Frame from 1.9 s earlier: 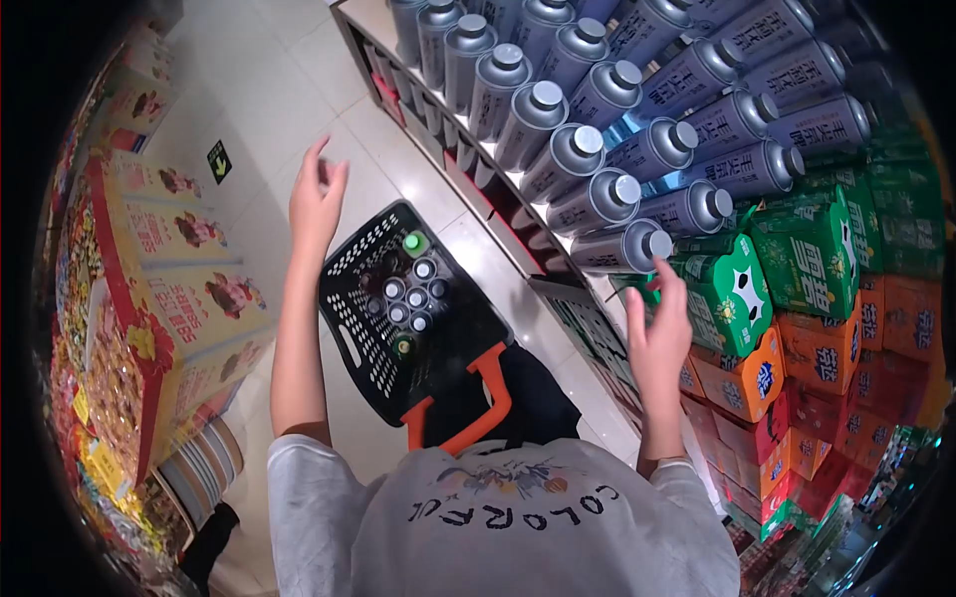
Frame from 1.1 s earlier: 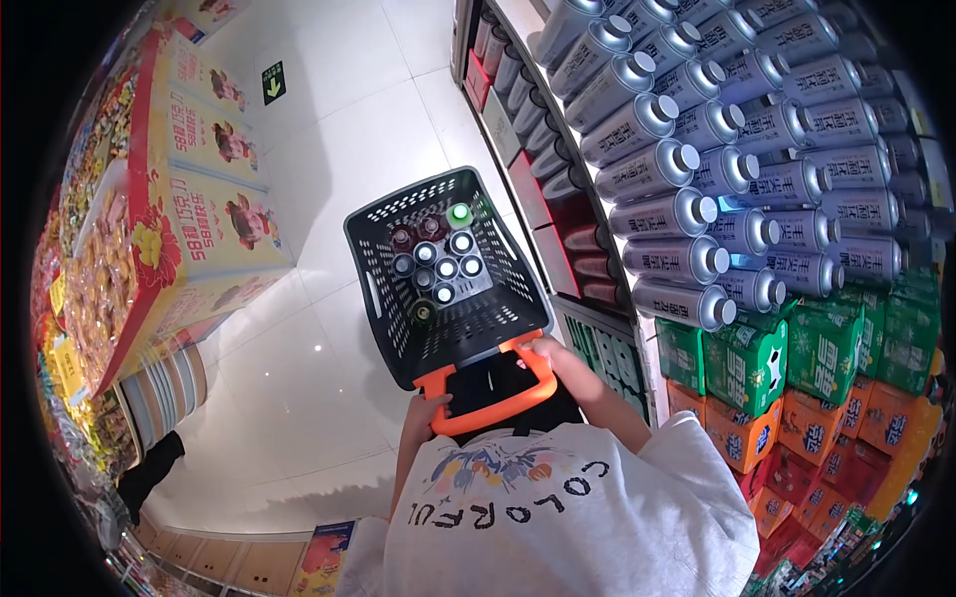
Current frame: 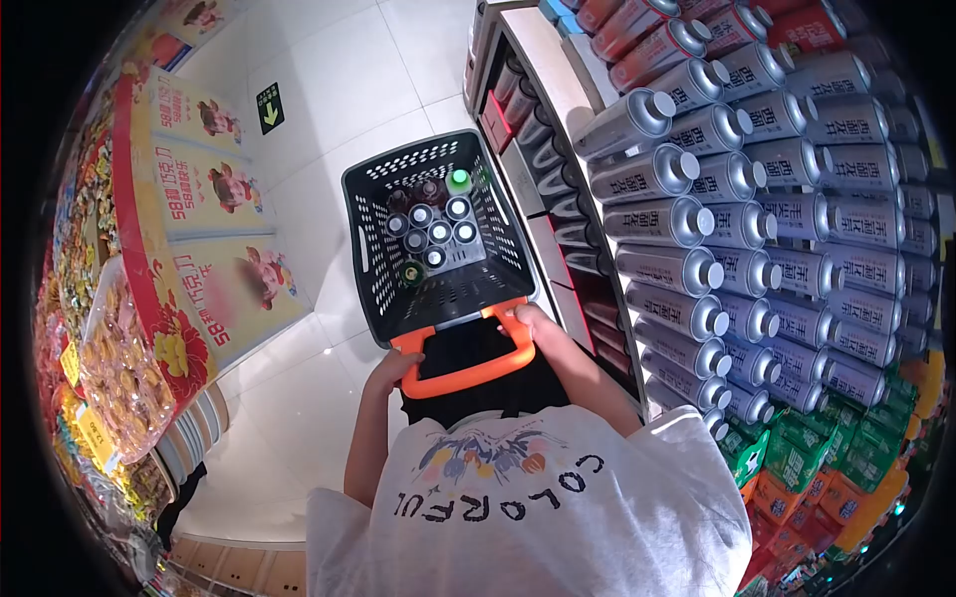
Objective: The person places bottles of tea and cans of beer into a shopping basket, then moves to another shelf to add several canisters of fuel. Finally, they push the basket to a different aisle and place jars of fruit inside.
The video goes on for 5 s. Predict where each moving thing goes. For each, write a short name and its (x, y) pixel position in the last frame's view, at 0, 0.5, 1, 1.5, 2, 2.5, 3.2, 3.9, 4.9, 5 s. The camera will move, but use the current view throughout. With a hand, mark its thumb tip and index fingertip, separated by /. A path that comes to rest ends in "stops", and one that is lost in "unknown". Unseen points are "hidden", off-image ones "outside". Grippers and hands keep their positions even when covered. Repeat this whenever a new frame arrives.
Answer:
black shopping basket with orange handle: (439, 246) (437, 218) (433, 226) stops
tall silver can with black lettering: (435, 257) (435, 257) (435, 257) (446, 273) (447, 273) (440, 275) (428, 211) (577, 78) (604, 90) (604, 90)
tall red and white can: (465, 231) (465, 231) (465, 231) (480, 250) (485, 261) (480, 253) (474, 228) (464, 187) (471, 232) (473, 236)
left hand: (423, 357)/(416, 356) (430, 338)/(423, 340) (435, 223)/(427, 215) (440, 238)/(435, 230) (441, 249)/(437, 239) (442, 254)/(432, 245) (460, 198)/(456, 171) (625, 49)/(626, 30) (596, 23)/(588, 3) (472, 23)/(468, 13)
right hand: (506, 311)/(497, 301) (514, 286)/(510, 288) (462, 213)/(469, 201) (465, 223)/(470, 210) (476, 242)/(480, 227) (475, 236)/(478, 225) (457, 244)/(479, 175) (501, 169)/(522, 137) (482, 225)/(486, 215) (478, 226)/(482, 218)

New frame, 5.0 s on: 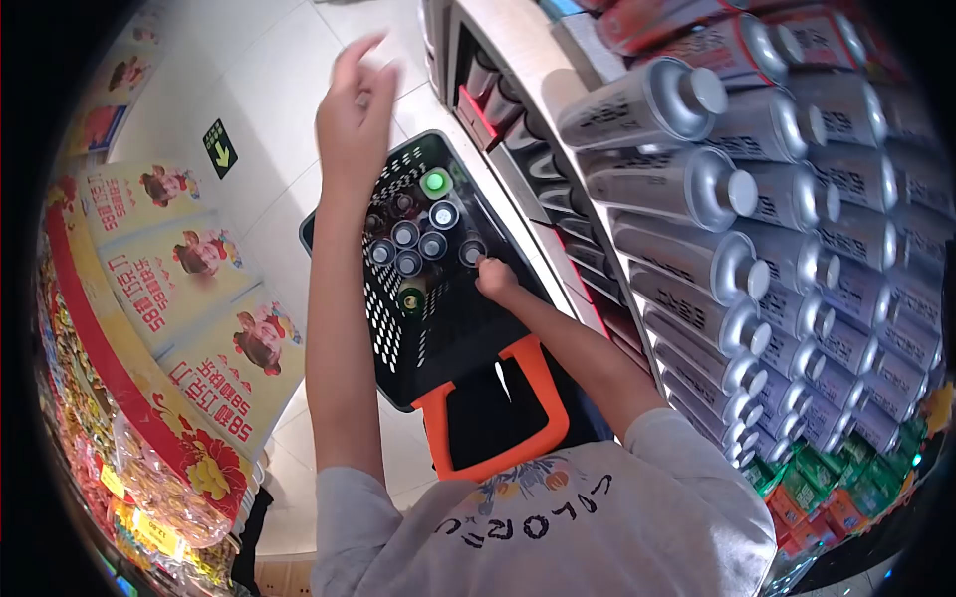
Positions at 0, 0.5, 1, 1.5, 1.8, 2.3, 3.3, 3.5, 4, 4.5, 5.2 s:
tall red and white can: (472, 251) (470, 249) (467, 242) (467, 268) (493, 199) outside (591, 53) (584, 53) (596, 49) stops
tall red and white can: (432, 245) (433, 243) (433, 253) (402, 283) (361, 183) outside outside stops
left hand: (396, 66)/(386, 41) (436, 261)/(430, 241) (438, 272)/(425, 253) (402, 309)/(383, 281) (345, 209)/(311, 162) outside outside outside outside (379, 278)/(373, 273) (412, 261)/(395, 249)
right hand: (478, 280)/(481, 267) (469, 266)/(471, 248) (468, 265)/(471, 248) (473, 291)/(483, 263) (542, 223)/(585, 168) outside (641, 5)/(681, 3) outside outside (477, 226)/(482, 222) (436, 219)/(437, 204)

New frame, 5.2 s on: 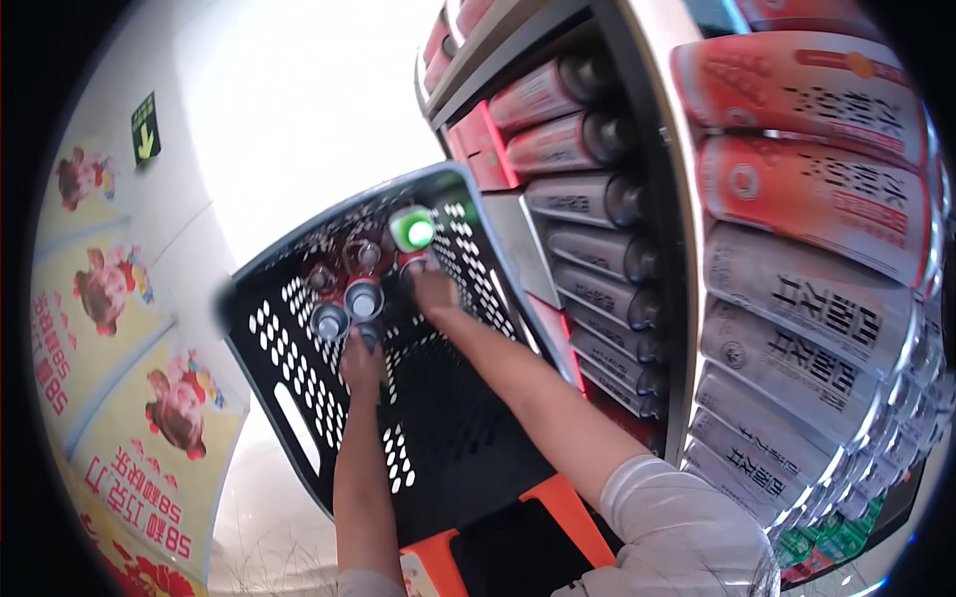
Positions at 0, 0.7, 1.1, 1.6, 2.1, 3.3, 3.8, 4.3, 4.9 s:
tall red can: (417, 269) (441, 362) (666, 579) hidden hidden hidden hidden hidden hidden
tall red and white can: (366, 337) (380, 384) (374, 369) (373, 354) (371, 343) (348, 422) stops
green glass bottle with pale label: hidden hidden hidden hidden hidden (371, 387) (318, 295) stops
left hand: (376, 343)/(352, 324) (386, 396)/(358, 382) (386, 378)/(355, 359) (381, 360)/(358, 339) (380, 348)/(354, 332) (376, 467)/(363, 455) (384, 574)/(376, 570) unknown
right hand: (414, 289)/(417, 267) (454, 401)/(470, 365) outside/(784, 583) unknown

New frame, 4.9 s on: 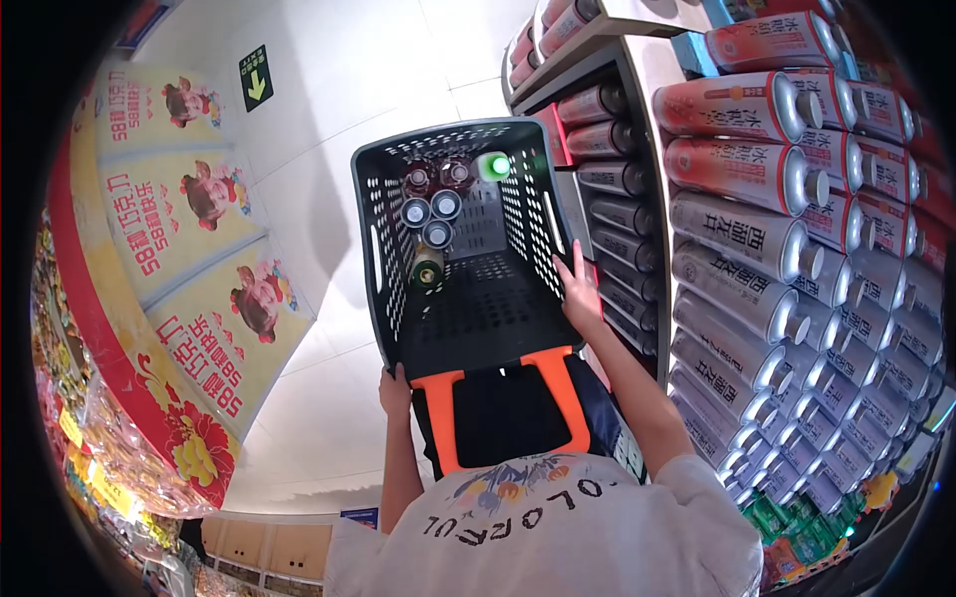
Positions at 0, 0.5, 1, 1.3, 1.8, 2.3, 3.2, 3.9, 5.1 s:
black shopping basket with orange handle: (466, 254) (461, 199) (456, 214) stops
tall red and white can: (438, 234) (438, 234) (431, 175) (441, 190) (451, 186) stops
tall red can: (445, 204) (445, 204) (445, 204) (437, 149) (478, 164) (487, 176) stops
green glass bottle with pale label: (427, 267) (427, 267) (427, 267) (427, 267) (427, 267) (427, 267) (427, 267) (427, 267) (432, 183)
left hand: (398, 362)/(394, 366) (392, 230)/(378, 219) (439, 196)/(431, 180) (447, 214)/(440, 197) (456, 215)/(445, 198) (456, 209)/(448, 194) (459, 197)/(441, 188) (459, 192)/(448, 189) (429, 176)/(425, 184)
right hand: (573, 296)/(557, 261) (569, 228)/(562, 189) (450, 156)/(454, 138) (437, 162)/(440, 145) (475, 184)/(484, 169) (483, 185)/(503, 180) (488, 204)/(498, 180) (456, 198)/(451, 181) (458, 197)/(465, 181)

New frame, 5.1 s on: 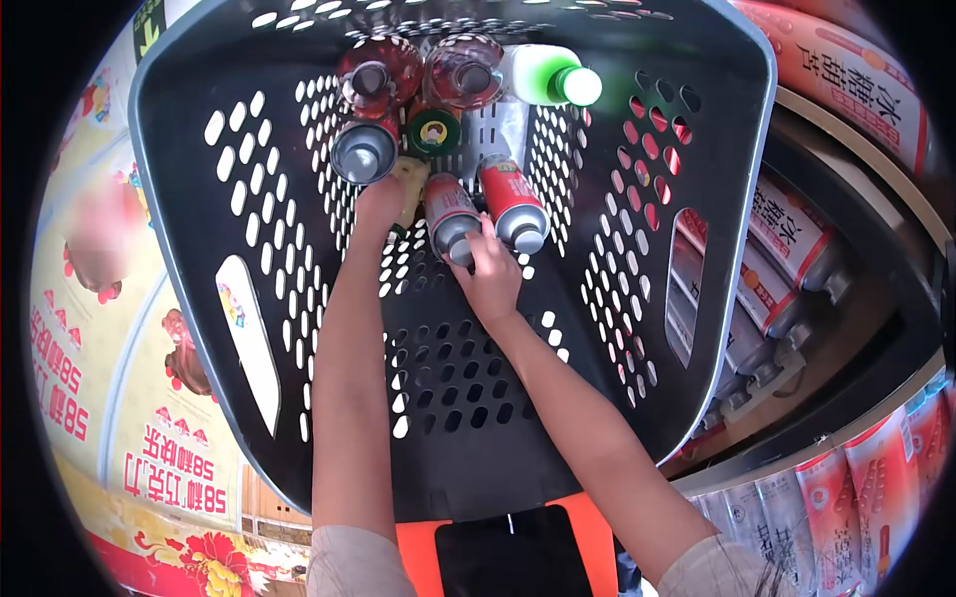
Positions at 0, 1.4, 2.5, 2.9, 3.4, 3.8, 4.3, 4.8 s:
black shopping basket with orange handle: (456, 254) (456, 254) (456, 254) (456, 254) (456, 254) (456, 254) (436, 171) (441, 60)
tall red and white can: (451, 216) (541, 455) hidden hidden hidden hidden hidden hidden
green glass bottle with pale label: (408, 191) (395, 214) stops
left hand: (403, 180)/(397, 185) (544, 495)/(537, 477) unknown
right hand: (455, 260)/(470, 235) (567, 578)/(626, 571) unknown

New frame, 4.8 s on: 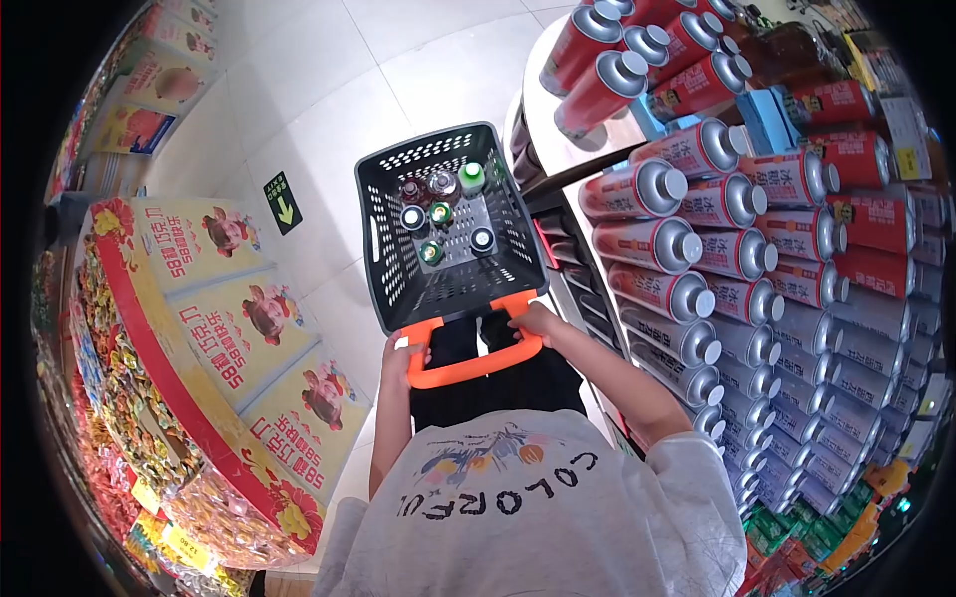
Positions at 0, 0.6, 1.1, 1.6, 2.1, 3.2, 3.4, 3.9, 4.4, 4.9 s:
black shopping basket with orange handle: (450, 231) (432, 170) (426, 135) (429, 132) (426, 144) (418, 129) (425, 115) (435, 85) (450, 65) (456, 55)
tall red can: (482, 240) (482, 240) (482, 240) (482, 240) (482, 240) (453, 217) (440, 192) (522, 95) (612, 100) (616, 123)
left hand: (422, 346)/(402, 329) (377, 256)/(370, 239) (354, 198)/(349, 190) (357, 152)/(347, 143) (356, 190)/(329, 192) (338, 168)/(354, 170) (344, 146)/(357, 149) (350, 80)/(359, 89) (365, 52)/(371, 64) (381, 31)/(385, 43)
right hand: (505, 323)/(507, 309) (473, 243)/(470, 232) (446, 187)/(454, 182) (445, 184)/(473, 188) (441, 169)/(472, 173) (445, 142)/(455, 132) (436, 107)/(446, 94) outside outside outside

